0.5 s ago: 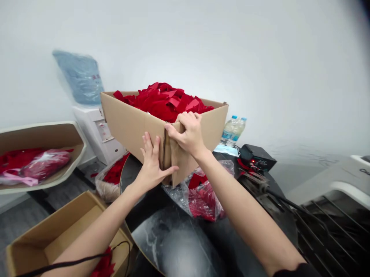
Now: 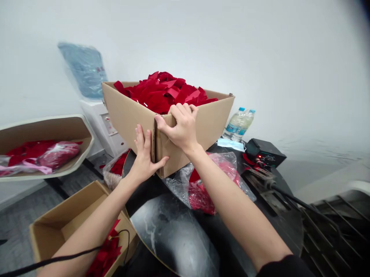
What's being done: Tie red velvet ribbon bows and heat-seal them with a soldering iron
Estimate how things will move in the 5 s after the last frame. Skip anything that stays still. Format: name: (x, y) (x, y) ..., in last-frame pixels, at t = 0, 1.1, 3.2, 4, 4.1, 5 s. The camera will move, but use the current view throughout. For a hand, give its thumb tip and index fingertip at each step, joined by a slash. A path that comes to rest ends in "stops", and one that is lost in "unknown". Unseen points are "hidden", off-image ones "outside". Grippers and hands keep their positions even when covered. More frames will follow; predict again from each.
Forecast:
cardboard box of red bows: (165, 122) (165, 120) (187, 126) stops
clear plastic bag of ribbon pieces: (205, 185) (205, 185) (205, 185) (215, 178) (214, 178) (219, 173)
short red velvet strip: hidden hidden hidden (202, 177) (202, 175) (213, 161)
left hand: (169, 159)/(148, 128) (175, 155)/(154, 128) unknown
right hand: (156, 114)/(167, 121) (161, 112)/(171, 118) (237, 170)/(231, 173) (205, 174)/(205, 172) (206, 174)/(205, 173) (216, 159)/(215, 157)

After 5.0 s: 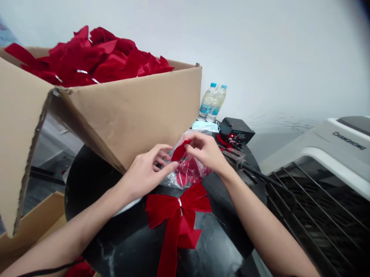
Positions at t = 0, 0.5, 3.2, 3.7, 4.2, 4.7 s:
clear plastic bag of ribbon pieces: (186, 165) (186, 165) (199, 164) (193, 167) (195, 165) (191, 169)
short red velvet strip: (180, 151) (180, 171) hidden hidden hidden (193, 178)
left hand: (176, 165)/(176, 152) (181, 179)/(184, 171) (195, 153)/(191, 145) (196, 161)/(192, 154) (205, 166)/(202, 160) (201, 180)/(200, 181)
right hand: (184, 148)/(183, 145) (186, 183)/(186, 173) (213, 182)/(208, 179) (211, 182)/(206, 171) (210, 177)/(206, 168) (237, 194)/(239, 184)

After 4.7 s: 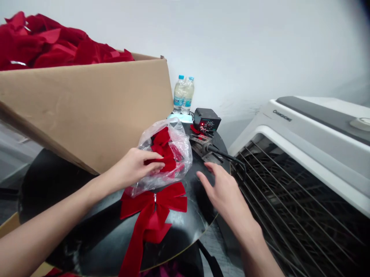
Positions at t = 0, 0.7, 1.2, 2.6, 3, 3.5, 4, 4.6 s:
red velvet bow: (155, 205) (155, 205) (155, 205) (155, 205) (155, 205) (155, 205) (155, 205) (140, 183)
clear plastic bag of ribbon pieces: (164, 154) (164, 154) (164, 154) (164, 154) (164, 154) (159, 155) (172, 137) (165, 137)
short red velvet strip: (157, 163) (137, 167) (136, 169) (148, 163) (147, 164) (171, 164) (167, 178) (159, 201)
soldering iron with stand: (207, 150) (210, 153) (221, 157) (219, 149) stops
left hand: (164, 164)/(165, 165) (144, 171)/(143, 177) (143, 173)/(142, 180) (143, 172)/(143, 164) (144, 167)/(144, 159) (143, 199)/(152, 169) (160, 153)/(168, 138) (149, 191)/(153, 187)
right hand: (198, 172)/(202, 163) (212, 171)/(224, 166) (213, 169)/(229, 171) (156, 166)/(154, 163) (155, 162)/(152, 156) (177, 164)/(175, 165) (184, 150)/(183, 151) (163, 202)/(164, 204)

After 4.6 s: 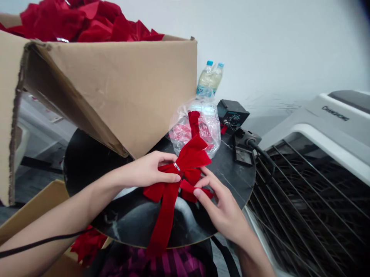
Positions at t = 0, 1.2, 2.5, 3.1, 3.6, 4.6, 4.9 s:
red velvet bow: (176, 169) (181, 159) (186, 162) (183, 163) (185, 163) stops
short red velvet strip: (191, 189) (182, 157) (186, 160) (183, 160) (185, 162) (184, 166) (183, 168)
left hand: (184, 178)/(185, 175) (181, 155)/(175, 160) (183, 164)/(183, 157) (180, 162)/(180, 157) (180, 159)/(182, 157) (181, 162)/(182, 159) (181, 171)/(185, 164)
right hand: (196, 190)/(195, 193) (183, 162)/(186, 160) (191, 165)/(193, 165) (188, 165)/(190, 167) (189, 167)/(192, 170) (188, 171)/(190, 170) (188, 171)/(188, 168)

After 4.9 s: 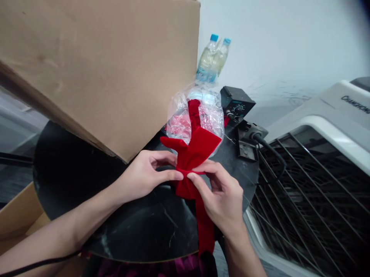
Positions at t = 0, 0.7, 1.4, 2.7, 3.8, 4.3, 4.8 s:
red velvet bow: (189, 168) (179, 190) (183, 171) (184, 174) (185, 174) (182, 181) (180, 178)
short red velvet strip: (186, 173) (188, 163) hidden (180, 167) (176, 163) (176, 167) (176, 164)
left hand: (183, 177)/(188, 167) (184, 168)/(186, 184) (183, 164)/(183, 170) (183, 169)/(179, 179) (185, 177)/(185, 176) (185, 182)/(183, 181) (185, 175)/(183, 180)
right hand: (191, 175)/(192, 173) (199, 192)/(192, 194) (190, 268)/(174, 250) (191, 180)/(188, 178) (194, 176)/(190, 177) (191, 182)/(176, 171) (191, 175)/(180, 175)

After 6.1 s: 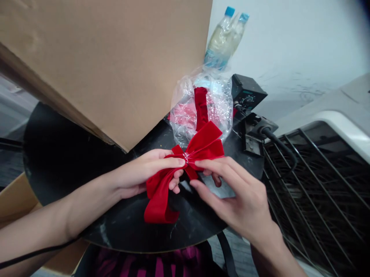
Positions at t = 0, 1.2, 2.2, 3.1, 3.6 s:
red velvet bow: (186, 163) (185, 173) (178, 201) (176, 192) (186, 156)
short red velvet strip: (184, 162) (187, 168) (178, 210) (179, 198) hidden
left hand: (188, 166)/(183, 170) (192, 177)/(188, 174) (189, 200)/(177, 203) (189, 189)/(176, 190) (176, 161)/(179, 160)
right hand: (197, 182)/(195, 163) (198, 170)/(190, 170) (187, 203)/(190, 205) (189, 196)/(184, 192) (191, 163)/(184, 169)

